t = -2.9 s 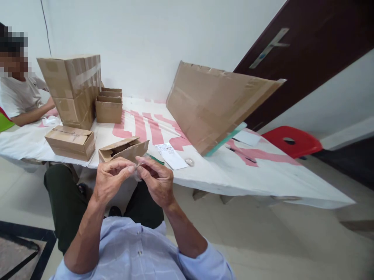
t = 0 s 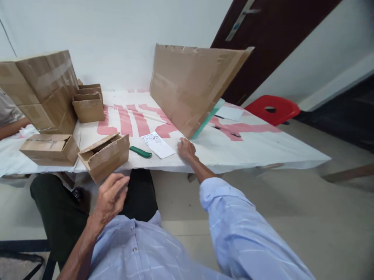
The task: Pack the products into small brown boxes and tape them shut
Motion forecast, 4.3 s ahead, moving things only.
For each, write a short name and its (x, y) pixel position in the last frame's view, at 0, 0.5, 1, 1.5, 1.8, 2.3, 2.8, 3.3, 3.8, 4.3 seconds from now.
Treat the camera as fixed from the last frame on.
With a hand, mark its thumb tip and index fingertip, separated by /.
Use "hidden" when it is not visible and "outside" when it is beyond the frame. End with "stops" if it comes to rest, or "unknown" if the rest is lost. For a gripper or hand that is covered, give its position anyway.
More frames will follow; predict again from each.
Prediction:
crumpled ball of clear tape: (176, 147) (176, 147) (178, 145) (180, 139) (177, 137) (129, 184) (108, 187) (101, 188) (107, 192) (114, 187)
strip of clear tape: hidden hidden hidden hidden hidden hidden (129, 187) (128, 183) (121, 191) hidden
left hand: (122, 188)/(130, 180) (89, 160)/(91, 157) (102, 173)/(92, 153) (98, 163)/(87, 149) (98, 167)/(94, 155) (132, 191)/(134, 174) (114, 192)/(115, 181) (106, 191)/(108, 183) (113, 198)/(115, 186) (116, 187)/(120, 183)
right hand: (180, 143)/(180, 139) (182, 141)/(180, 138) (179, 141)/(179, 141) (179, 142)/(181, 142) (173, 136)/(178, 138) (141, 185)/(137, 185) (130, 189)/(128, 192) (128, 184)/(129, 190) (118, 191)/(120, 195) (119, 189)/(114, 189)

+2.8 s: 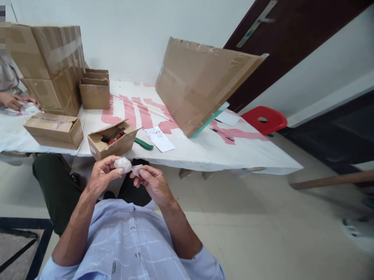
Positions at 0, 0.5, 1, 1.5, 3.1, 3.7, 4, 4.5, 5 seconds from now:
small brown cardboard box: (113, 141) (113, 141) (113, 141) (113, 141) (115, 143) (116, 143) (117, 143) (114, 136) (116, 133)
crumpled ball of clear tape: (123, 165) (117, 165) (122, 168) (127, 166) (183, 139) (177, 138) stops
strip of clear tape: (137, 170) (136, 166) (130, 172) hidden hidden hidden hidden hidden hidden
red snack packet: (116, 138) (116, 138) (116, 138) (116, 138) (116, 138) (116, 146) (115, 144) (121, 109) (103, 88)
left hand: (125, 171)/(124, 163) (118, 170)/(117, 164) (125, 176)/(125, 167) (125, 169)/(129, 165) (102, 143)/(98, 138) (109, 158)/(100, 133) (110, 156)/(100, 132) (102, 134)/(92, 115) (82, 94)/(84, 97)
right hand: (139, 170)/(135, 174) (138, 166)/(136, 173) (127, 172)/(127, 177) (129, 170)/(121, 171) (175, 133)/(171, 135) (123, 142)/(118, 140) (117, 142)/(118, 144) (131, 102)/(132, 110) (132, 87)/(128, 85)

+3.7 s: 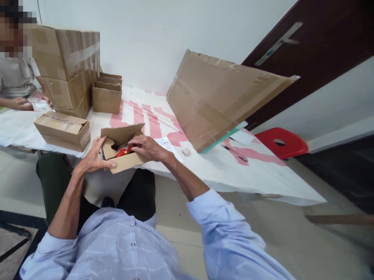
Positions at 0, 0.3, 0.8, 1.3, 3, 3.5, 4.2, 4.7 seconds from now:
small brown cardboard box: (123, 149) (125, 149) (124, 142) (127, 141) (124, 139) (120, 128) (108, 113) (112, 103)
red snack packet: (124, 152) (122, 150) (135, 116) (122, 92) (113, 95) (103, 107) hidden hidden
left hand: (116, 165)/(108, 136) (116, 162)/(108, 135) (111, 139)/(103, 118) (99, 97)/(99, 100) (101, 93)/(101, 93) (106, 127)/(107, 127) (114, 121)/(109, 128) (118, 110)/(114, 116)
right hand: (132, 149)/(126, 146) (125, 148)/(125, 150) (147, 109)/(146, 117) (152, 95)/(146, 91) (131, 150)/(132, 146) (125, 134)/(126, 134) (124, 134)/(125, 126) (122, 142)/(120, 139)

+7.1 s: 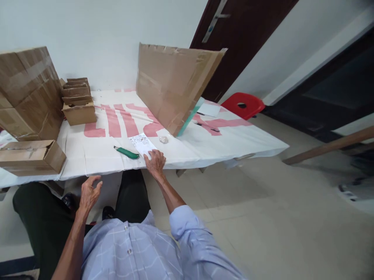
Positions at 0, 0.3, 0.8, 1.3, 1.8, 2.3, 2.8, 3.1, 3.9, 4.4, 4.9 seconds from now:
small brown cardboard box: (32, 157) (32, 157) (32, 157) (32, 157) (42, 164) (74, 167) (79, 167) (79, 167) (94, 164) (99, 165) (99, 165)
left hand: (100, 182)/(101, 178) (97, 184)/(97, 180) (94, 198)/(95, 195) (32, 182)/(21, 178) (26, 163)/(9, 164) (60, 170)/(49, 163) (59, 173)/(55, 165) (60, 172)/(57, 166) (81, 190)/(68, 158) (87, 190)/(73, 165) (96, 194)/(73, 167)
right hand: (145, 155)/(147, 153) (146, 154)/(147, 152) (148, 156)/(147, 154) (152, 161)/(150, 158) (149, 161)/(150, 156) (100, 159)/(99, 152) (96, 159)/(97, 154) (97, 160)/(98, 154) (114, 152)/(111, 148) (120, 150)/(116, 147) (120, 152)/(119, 150)

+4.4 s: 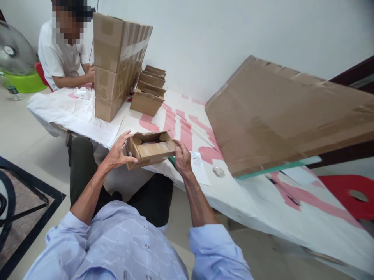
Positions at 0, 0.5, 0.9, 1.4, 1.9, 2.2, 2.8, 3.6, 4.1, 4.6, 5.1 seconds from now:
small brown cardboard box: (150, 149) (151, 149) (146, 145) (152, 140) (156, 143) (156, 143) stops
left hand: (140, 163)/(135, 135) (137, 170)/(127, 136) (137, 164)/(128, 131) (147, 161)/(143, 127) (151, 162)/(148, 131) stops
right hand: (177, 147)/(172, 141) (181, 149)/(177, 146) (172, 148)/(168, 142) (151, 145)/(144, 143) (153, 146)/(146, 145) (152, 147)/(148, 150) (152, 146)/(150, 150) (152, 146)/(150, 149) (152, 147)/(152, 150) (151, 148)/(150, 151) (153, 146)/(152, 149)

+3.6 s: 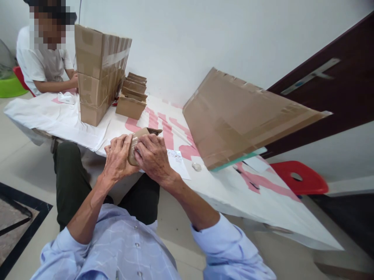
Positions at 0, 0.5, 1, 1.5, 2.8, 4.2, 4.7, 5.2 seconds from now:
small brown cardboard box: (141, 146) (143, 147) (142, 146) (142, 146) (136, 141) (140, 137) stops
small white sticker: hidden hidden hidden hidden (153, 144) (184, 152) (178, 151) hidden
left hand: (138, 163)/(132, 136) (139, 162)/(133, 136) (137, 163)/(132, 135) (137, 163)/(132, 135) (132, 162)/(126, 131) (138, 154)/(126, 122) (137, 154)/(126, 123) (133, 158)/(126, 127)
right hand: (136, 148)/(135, 151) (137, 149)/(136, 152) (136, 150)/(135, 153) (137, 148)/(136, 151) (154, 139)/(152, 146) (185, 153)/(184, 154) (179, 153)/(177, 154) (180, 154)/(175, 155)

